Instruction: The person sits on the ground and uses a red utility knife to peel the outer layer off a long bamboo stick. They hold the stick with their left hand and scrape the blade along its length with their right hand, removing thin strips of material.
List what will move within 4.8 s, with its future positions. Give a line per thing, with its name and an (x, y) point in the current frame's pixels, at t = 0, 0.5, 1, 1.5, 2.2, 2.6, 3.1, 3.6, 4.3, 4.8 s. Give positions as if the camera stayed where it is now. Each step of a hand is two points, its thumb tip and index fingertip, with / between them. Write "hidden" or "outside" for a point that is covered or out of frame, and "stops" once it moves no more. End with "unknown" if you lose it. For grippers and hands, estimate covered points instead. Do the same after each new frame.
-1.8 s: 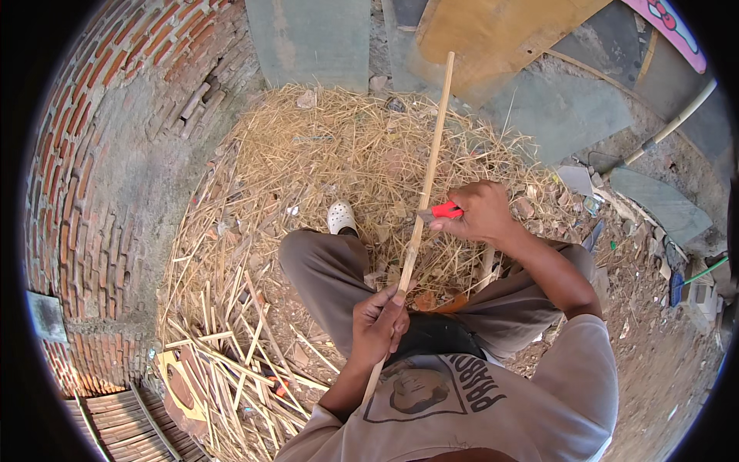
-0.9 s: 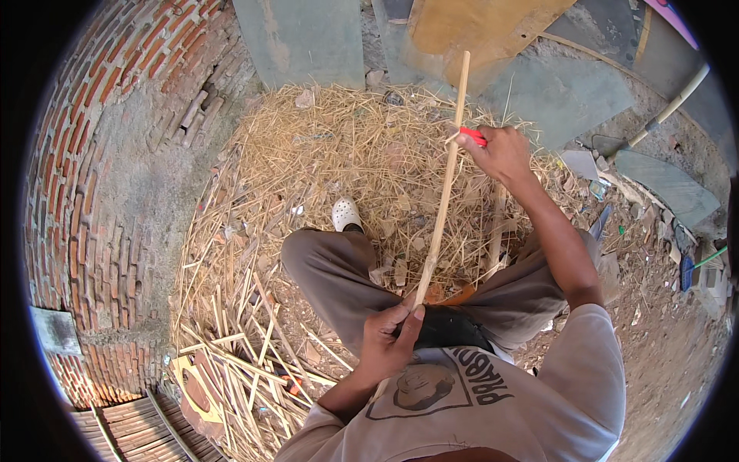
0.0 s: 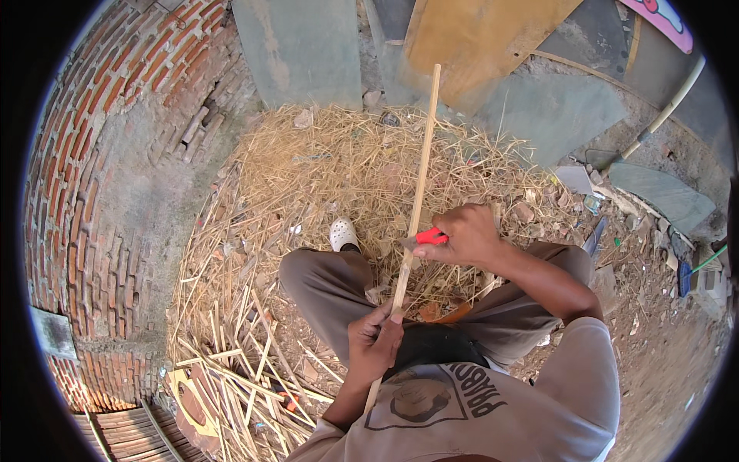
long bamboo stick: (411, 240) (411, 243) (438, 255) (414, 270) (407, 239) (413, 242) (408, 246) (443, 263) (421, 253) (412, 269)
red utility knife: (430, 238) (436, 212) (482, 145) (534, 119) (430, 233) (439, 205) (427, 247) (500, 127) (460, 153) (523, 107)
left hand: (398, 317)/(406, 299) (393, 314)/(411, 300) (404, 343)/(421, 332) (392, 349)/(406, 338) (384, 303)/(403, 289) (398, 307)/(414, 291) (388, 307)/(407, 311) (409, 332)/(421, 344) (399, 323)/(408, 333) (388, 355)/(400, 358)
right hand: (417, 247)/(451, 227) (423, 225)/(456, 212) (462, 157)/(491, 153) (515, 109)/(527, 136) (416, 257)/(443, 228) (426, 213)/(455, 196) (415, 260)/(443, 235) (477, 125)/(496, 147) (441, 163)/(473, 162) (505, 100)/(518, 127)

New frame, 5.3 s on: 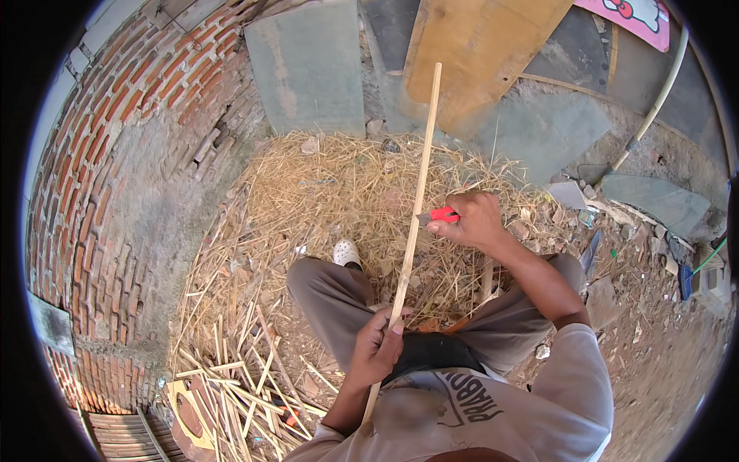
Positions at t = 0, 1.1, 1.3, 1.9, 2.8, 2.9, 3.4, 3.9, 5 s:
long bamboo stick: (410, 248) (442, 266) (465, 293) (405, 244) (426, 254) (429, 260) (457, 288) (403, 236) (434, 276)
red utility knife: (441, 215) (487, 146) (472, 167) (427, 230) (459, 169) (466, 157) (518, 131) (421, 248) (481, 148)
left hand: (398, 324)/(408, 310) (411, 363)/(422, 348) (407, 383)/(420, 370) (399, 305)/(400, 283) (408, 342)/(407, 314) (408, 347)/(408, 320) (405, 376)/(409, 353) (388, 311)/(387, 290) (406, 361)/(407, 340)
right hand: (423, 243)/(450, 224) (468, 148)/(489, 151) (528, 103)/(532, 134) (413, 242)/(441, 227) (443, 172)/(471, 172) (448, 163)/(475, 166) (500, 118)/(512, 142) (409, 261)/(441, 238) (465, 146)/(488, 158)

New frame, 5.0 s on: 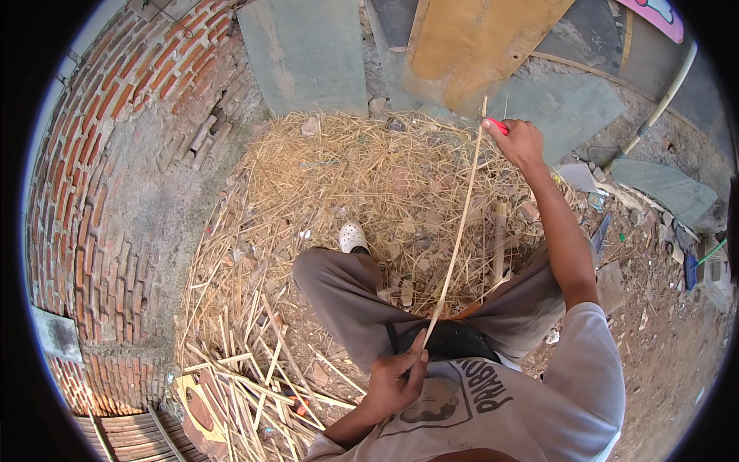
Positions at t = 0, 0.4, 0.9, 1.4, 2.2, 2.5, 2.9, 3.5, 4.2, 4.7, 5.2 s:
long bamboo stick: (451, 264) (440, 258) (451, 265) (416, 232) (434, 229) (428, 231) (453, 270) (419, 235) (420, 239) stops
red utility knife: (497, 126) (469, 162) (494, 127) (455, 203) (469, 160) (454, 193) (513, 126) (445, 233) (438, 226) (447, 218) (441, 230)
left hand: (423, 354)/(423, 332) (418, 350)/(418, 327) (420, 365)/(419, 341) (405, 305)/(402, 286) (420, 303)/(417, 276) (419, 304)/(415, 277) (426, 345)/(427, 324) (393, 299)/(415, 284) (401, 297)/(421, 282) (400, 319)/(420, 304) (399, 318)/(420, 304)
right hand: (481, 124)/(503, 137) (453, 172)/(480, 173) (480, 126)/(501, 137) (443, 209)/(473, 204) (447, 176)/(480, 177) (439, 204)/(471, 196) (498, 118)/(516, 143) (434, 250)/(459, 223) (427, 235)/(457, 219) (435, 227)/(462, 215) (429, 239)/(458, 225)

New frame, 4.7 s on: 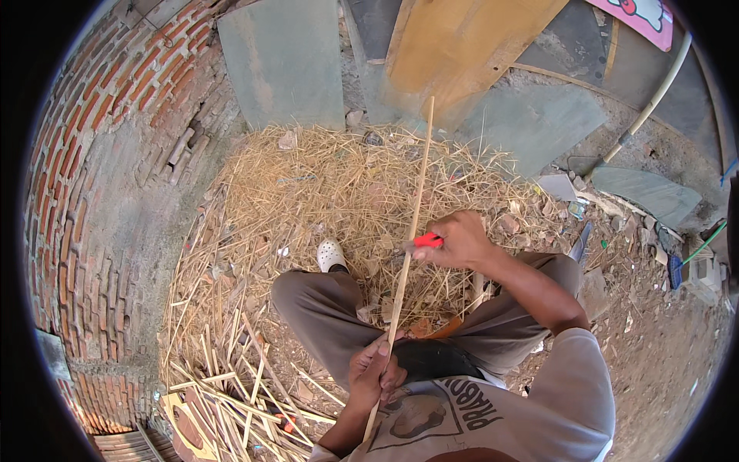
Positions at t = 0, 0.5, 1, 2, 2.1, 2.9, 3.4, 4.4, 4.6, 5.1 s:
long bamboo stick: (403, 275) (400, 270) (399, 268) (427, 282) (431, 290) (398, 262) (407, 263) (375, 277) (398, 264) (406, 260)
red utility knife: (426, 241) (419, 254) (415, 277) (493, 119) (524, 114) (417, 254) (437, 194) (485, 149) (418, 258) (434, 206)
left hand: (381, 347)/(400, 330) (380, 345)/(400, 330) (377, 335)/(400, 321) (385, 373)/(407, 358) (385, 375)/(407, 360) (380, 328)/(397, 311) (390, 333)/(402, 313) (369, 343)/(375, 323) (387, 322)/(390, 299) (395, 327)/(395, 300)
right hand: (414, 252)/(441, 237) (408, 265)/(437, 248) (403, 301)/(433, 273) (478, 115)/(501, 132) (502, 109)/(518, 134) (404, 275)/(437, 252) (417, 215)/(448, 206) (466, 145)/(487, 165) (407, 276)/(438, 249) (418, 223)/(448, 212)

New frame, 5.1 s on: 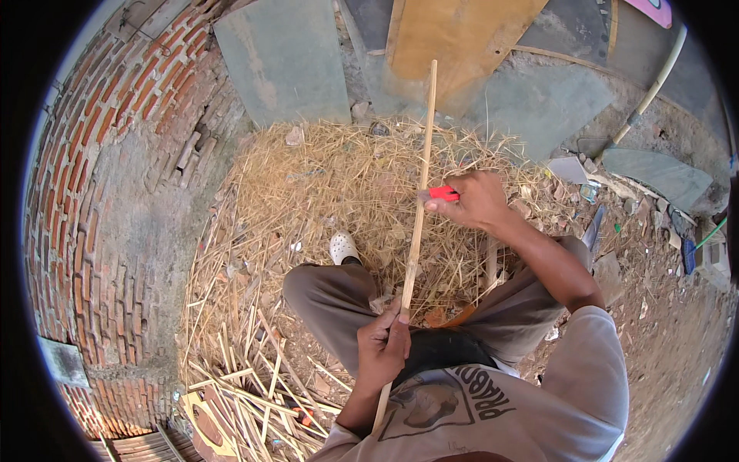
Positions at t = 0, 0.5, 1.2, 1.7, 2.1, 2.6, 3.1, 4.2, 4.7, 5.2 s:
long bamboo stick: (413, 249) (440, 271) (353, 249) (425, 222) (419, 226) (416, 239) (452, 273) (412, 242) (454, 271) (410, 246)
red utility knife: (441, 194) (487, 124) (450, 185) (452, 180) (443, 191) (437, 215) (507, 114) (433, 224) (478, 141) (435, 223)
left hand: (404, 318)/(403, 290) (417, 352)/(418, 328) (370, 237)/(374, 221) (427, 239)/(425, 219) (412, 281)/(408, 257) (408, 313)/(403, 285) (419, 369)/(417, 347) (410, 314)/(405, 295) (434, 344)/(434, 324) (406, 322)/(401, 299)
right hand: (425, 212)/(455, 200) (470, 124)/(492, 141) (433, 192)/(452, 172) (438, 187)/(464, 185) (429, 207)/(462, 192) (425, 236)/(460, 209) (494, 109)/(517, 130) (422, 246)/(457, 216) (459, 144)/(488, 152) (421, 244)/(458, 222)

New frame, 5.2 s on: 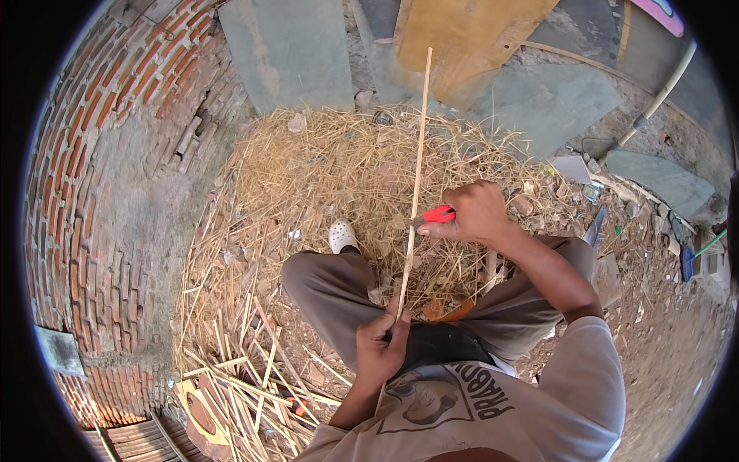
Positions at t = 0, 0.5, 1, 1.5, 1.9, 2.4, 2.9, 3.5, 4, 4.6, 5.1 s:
long bamboo stick: (411, 238) (412, 238) (425, 250) (454, 274) (384, 255) (405, 250) (410, 244) (429, 260) (459, 278) (409, 244) (409, 247)
red utility knife: (438, 215) (438, 190) (450, 182) (516, 110) (440, 212) (425, 248) (442, 195) (469, 142) (528, 104) (434, 210) (437, 202)
left hand: (405, 316)/(400, 292) (407, 317)/(402, 294) (412, 338)/(410, 312) (413, 375)/(417, 355) (377, 319)/(383, 301) (394, 313)/(404, 295) (397, 321)/(409, 301) (409, 349)/(419, 330) (412, 383)/(425, 367) (402, 319)/(407, 299) (406, 320)/(407, 299)
right hand: (422, 236)/(460, 215) (422, 208)/(459, 189) (433, 199)/(467, 180) (502, 99)/(521, 124) (423, 224)/(456, 217) (412, 270)/(445, 243) (425, 214)/(461, 202) (450, 152)/(481, 147) (511, 93)/(526, 119) (420, 225)/(455, 207) (421, 224)/(459, 202)

